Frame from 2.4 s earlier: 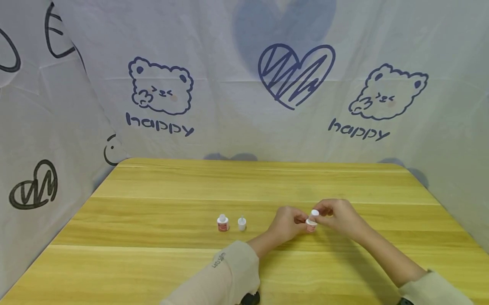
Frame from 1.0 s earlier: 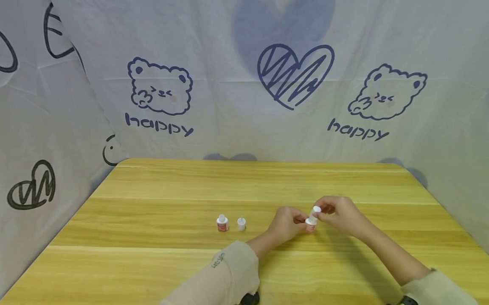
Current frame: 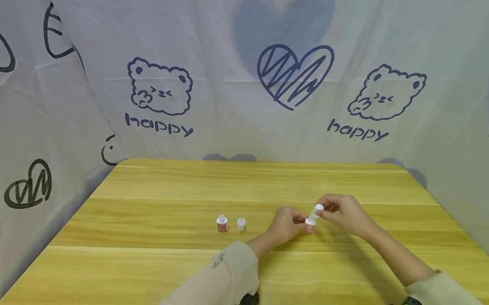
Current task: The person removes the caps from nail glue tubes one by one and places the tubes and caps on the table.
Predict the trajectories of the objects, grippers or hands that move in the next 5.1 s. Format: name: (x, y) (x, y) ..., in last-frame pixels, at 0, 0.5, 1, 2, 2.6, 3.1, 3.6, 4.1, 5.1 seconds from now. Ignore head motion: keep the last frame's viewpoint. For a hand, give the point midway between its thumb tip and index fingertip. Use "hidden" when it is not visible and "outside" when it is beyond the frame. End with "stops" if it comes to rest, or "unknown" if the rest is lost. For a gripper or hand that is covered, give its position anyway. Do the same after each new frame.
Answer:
white glue cap with brush: (318, 209) (320, 209) (323, 211) (328, 218) (332, 218) (333, 219) (331, 221) (330, 221) (327, 223)
right hand: (310, 208) (313, 207) (318, 209) (316, 216) (320, 217) (321, 217) (321, 219) stops

